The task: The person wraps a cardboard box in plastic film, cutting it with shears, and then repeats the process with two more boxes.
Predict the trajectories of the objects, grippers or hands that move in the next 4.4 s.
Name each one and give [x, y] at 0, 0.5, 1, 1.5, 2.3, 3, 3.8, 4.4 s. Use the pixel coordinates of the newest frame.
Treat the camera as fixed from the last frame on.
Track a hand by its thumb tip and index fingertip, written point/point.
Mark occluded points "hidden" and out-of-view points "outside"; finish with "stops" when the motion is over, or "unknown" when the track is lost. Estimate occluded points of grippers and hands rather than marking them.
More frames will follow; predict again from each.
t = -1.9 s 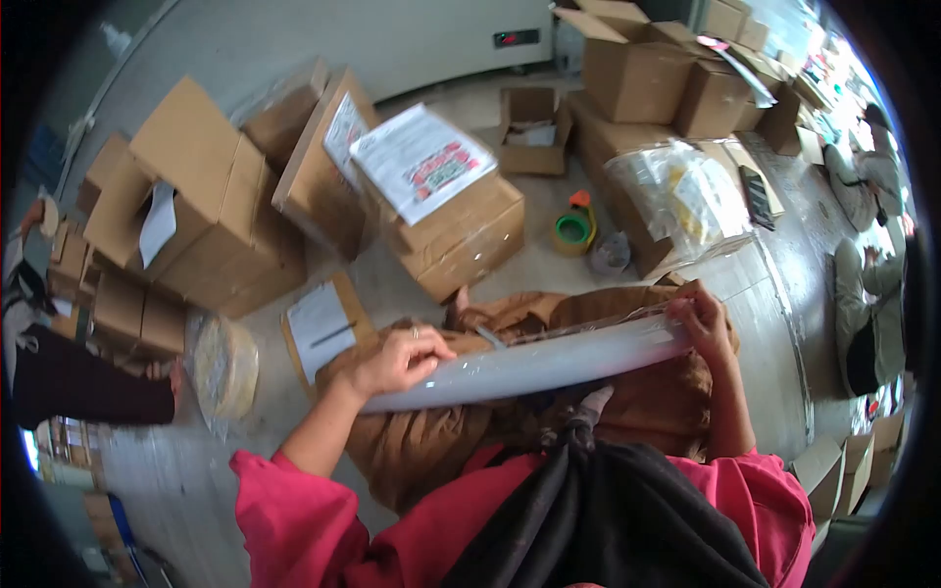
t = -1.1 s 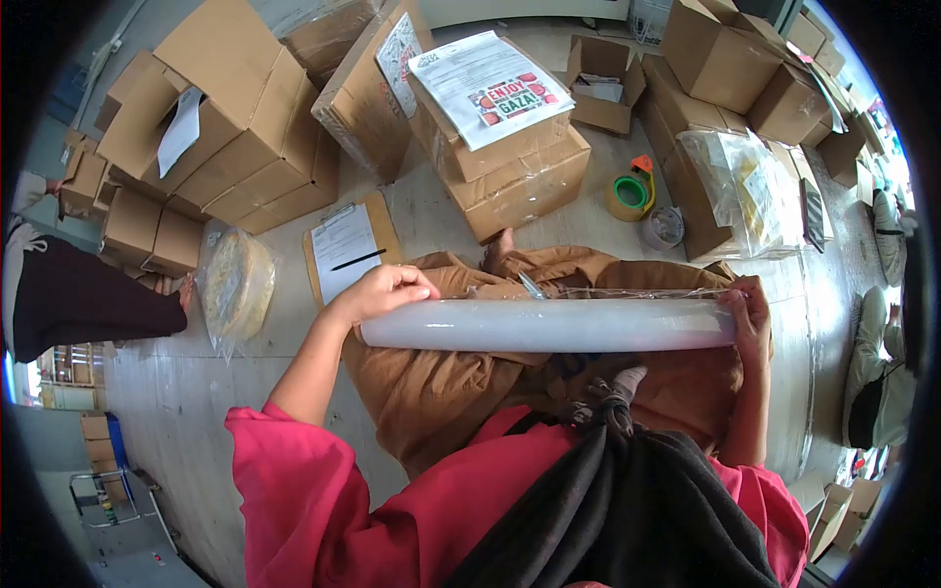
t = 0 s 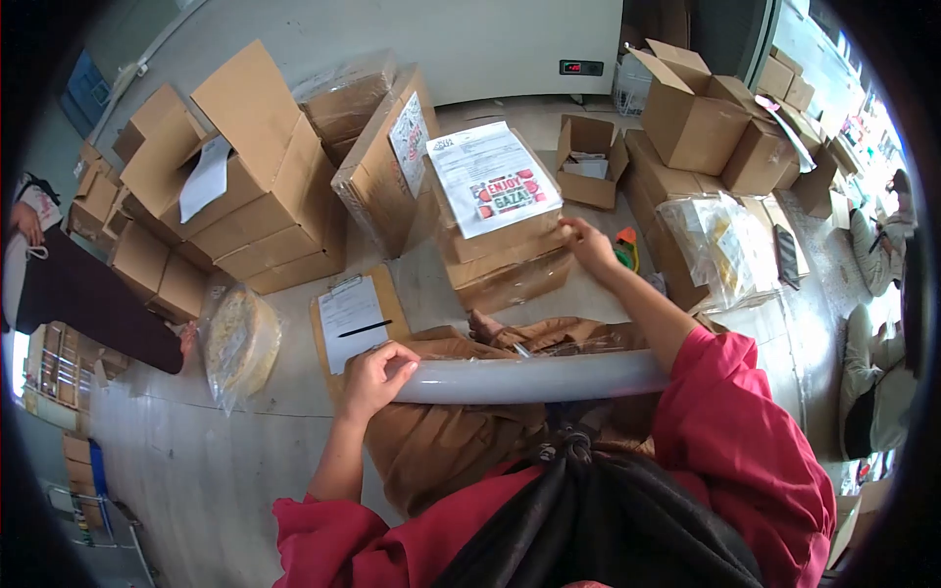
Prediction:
roll of clear plastic film: [532, 379] [549, 395] [571, 410] [590, 405] [539, 385] [598, 401] [613, 347] [564, 463]
cardboard box parcel with invoice and Enjoy Gaza flyer: [497, 213] [494, 223] [505, 227] stops
left hand: [416, 365]/[412, 364] [394, 396]/[392, 390] [454, 268]/[444, 259] [451, 279]/[441, 263] [385, 360]/[399, 371] [326, 373]/[338, 381] [317, 329]/[334, 331] [233, 390]/[250, 391]
right hand: [569, 234]/[565, 224] [655, 309]/[639, 282] [700, 391]/[692, 369] [717, 395]/[703, 375] [701, 319]/[693, 320] [769, 325]/[761, 323] [795, 275]/[794, 266] [853, 299]/[855, 280]

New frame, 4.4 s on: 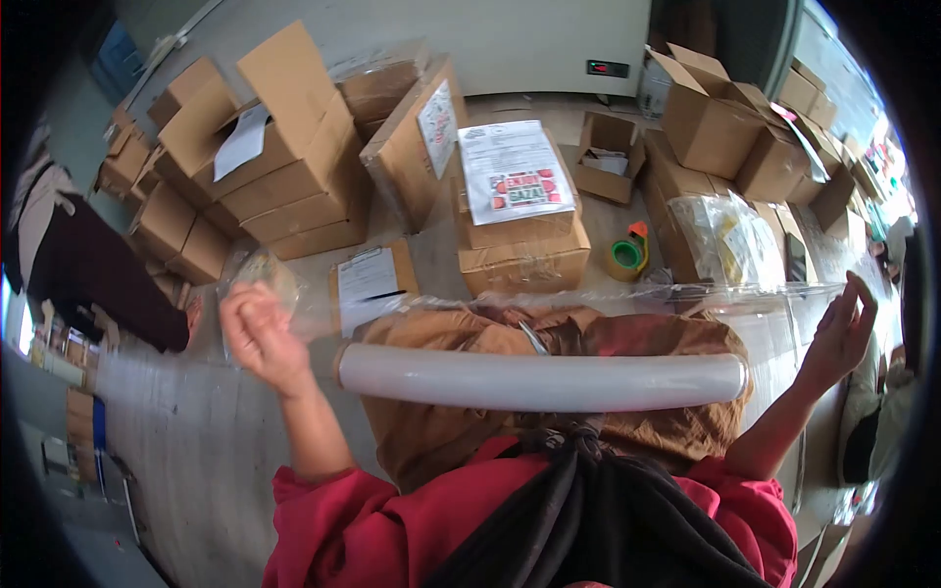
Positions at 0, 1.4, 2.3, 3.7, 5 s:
roll of clear plastic film: [541, 381] [562, 246] [443, 188] [472, 135] [477, 168]
left hand: [248, 301]/[264, 307] [182, 172]/[200, 174] [138, 132]/[151, 128] [363, 89]/[368, 100] [443, 196]/[453, 203]
right hand: [850, 284]/[852, 266] [809, 107]/[803, 88] unknown

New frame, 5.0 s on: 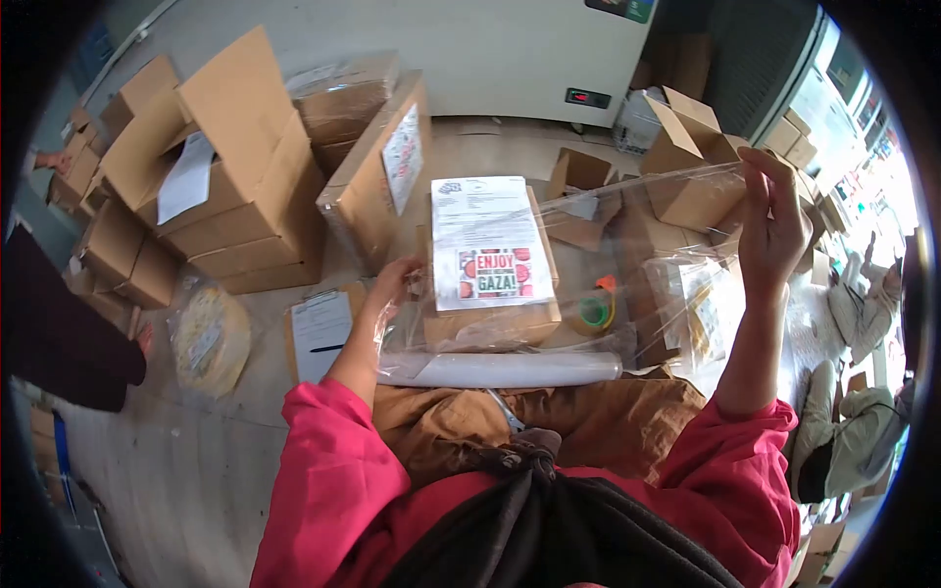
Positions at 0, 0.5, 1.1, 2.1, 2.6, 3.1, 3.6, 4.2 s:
roll of clear plastic film: [493, 369] [640, 263] [527, 354] [497, 325] [491, 363] stops
cardboard box parcel with invoice and Enjoy Gaza flyer: [490, 262] [490, 262] [490, 262] [490, 262] [497, 272] [503, 272] [509, 278] [511, 267]
left hand: [409, 255]/[419, 260] [304, 175]/[310, 202] [123, 74]/[151, 95] [405, 219]/[400, 223] [443, 300]/[438, 303] [383, 246]/[395, 255] [422, 249]/[432, 256] [443, 261]/[456, 263]
right hand: [748, 170]/[747, 156] [818, 229]/[819, 210] [887, 201]/[890, 178] [585, 234]/[585, 235] [557, 295]/[553, 296] [611, 222]/[596, 230] [555, 229]/[546, 238] [565, 243]/[550, 253]

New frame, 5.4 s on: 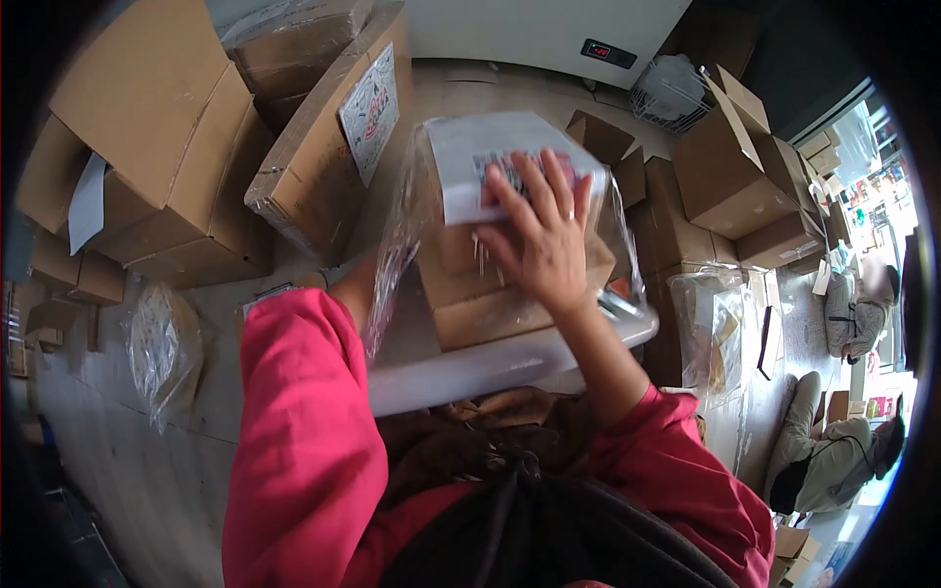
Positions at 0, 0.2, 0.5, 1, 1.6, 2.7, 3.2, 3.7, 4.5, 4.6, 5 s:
roll of clear plastic film: [493, 365] [493, 365] [493, 365] [482, 412] [446, 422] [413, 301] [340, 352] stops
cardboard box parcel with invoice and Enjoy Gaza flyer: [512, 235] [509, 222] [506, 206] [504, 227] [496, 229] [484, 184] [493, 205] [522, 291] [479, 353] [468, 360] [515, 393]
left hand: [462, 213]/[458, 220] [400, 212]/[396, 220] [454, 395]/[461, 367] [480, 342]/[491, 347] [479, 355]/[474, 344] [456, 268]/[467, 269] [442, 297]/[462, 281] [437, 383]/[455, 370] [367, 442]/[405, 433] [361, 442]/[399, 434] [374, 271]/[392, 240]
right hand: [486, 233]/[494, 173] [476, 188]/[484, 129] [461, 146]/[476, 95] [458, 160]/[472, 108] [453, 145]/[462, 95] [442, 104]/[445, 66] [480, 108]/[483, 97] [524, 432]/[509, 405] outside outside [618, 306]/[606, 298]

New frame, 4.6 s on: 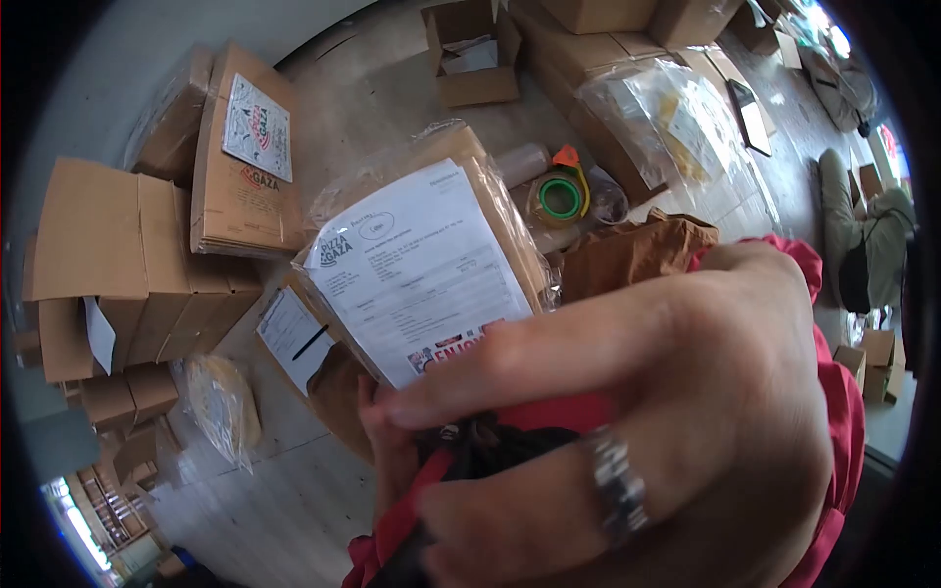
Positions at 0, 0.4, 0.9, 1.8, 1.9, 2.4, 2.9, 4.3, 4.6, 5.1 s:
roll of clear plastic film: [518, 165] [518, 165] [434, 121] [364, 92] [393, 98] [401, 95] [360, 90] [256, 179] [252, 141] [341, 83]
cardboard box parcel with invoice and Enjoy Gaza flyer: [426, 265] [428, 266] [423, 256] [422, 239] [428, 243] [442, 226] [438, 215] [418, 230] [436, 203] [409, 189]
left hand: [360, 379]/[386, 357] [257, 235]/[269, 208] [378, 172]/[388, 170] [377, 167]/[386, 170] [385, 167]/[394, 169] [417, 144]/[426, 153] [403, 151]/[411, 158] [401, 163]/[405, 161] [395, 153]/[398, 168] [290, 201]/[294, 200]
right hand: [550, 556]/[541, 539] [531, 143]/[517, 143] [465, 150]/[454, 127] [453, 155]/[437, 143] [474, 150]/[462, 135] [492, 142]/[483, 127] [456, 144]/[441, 131] [432, 138]/[408, 126] [415, 121]/[402, 113] [476, 60]/[485, 60]

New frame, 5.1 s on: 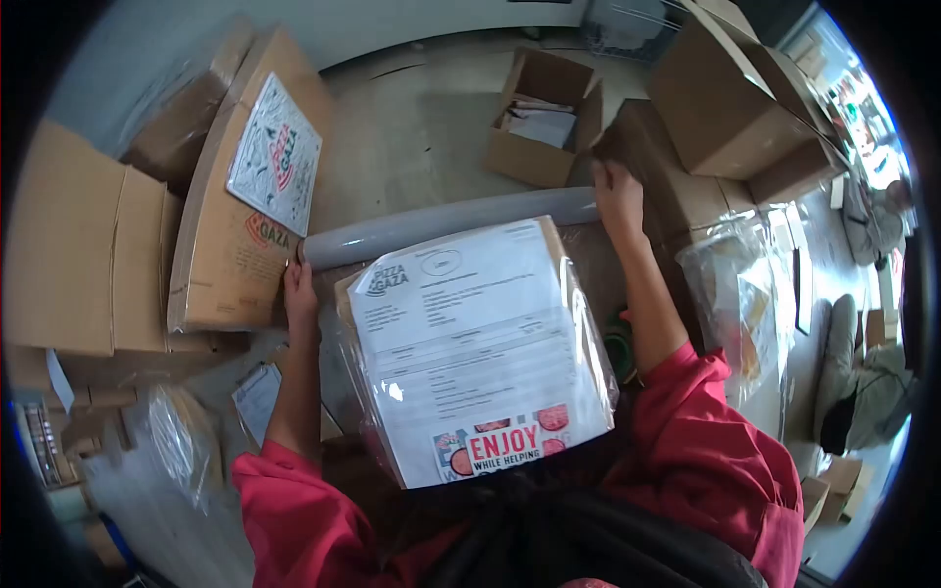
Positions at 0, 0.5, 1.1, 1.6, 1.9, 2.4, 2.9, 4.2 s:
roll of clear plastic film: [453, 219] [443, 197] [415, 118] [521, 294] [541, 504] [532, 515] [516, 483] [481, 391]
left hand: [302, 263]/[307, 259] [279, 247]/[285, 244] [167, 213]/[180, 204] [136, 430]/[140, 403] outside/[212, 546] [348, 574]/[340, 550] [329, 502]/[311, 478] [365, 461]/[349, 449]
right hand: [581, 171]/[585, 170] [615, 158]/[608, 153] [657, 71]/[648, 69] [782, 199]/[758, 198] [815, 314]/[794, 288] [768, 346]/[758, 354] [725, 413]/[712, 399] [570, 501]/[568, 496]

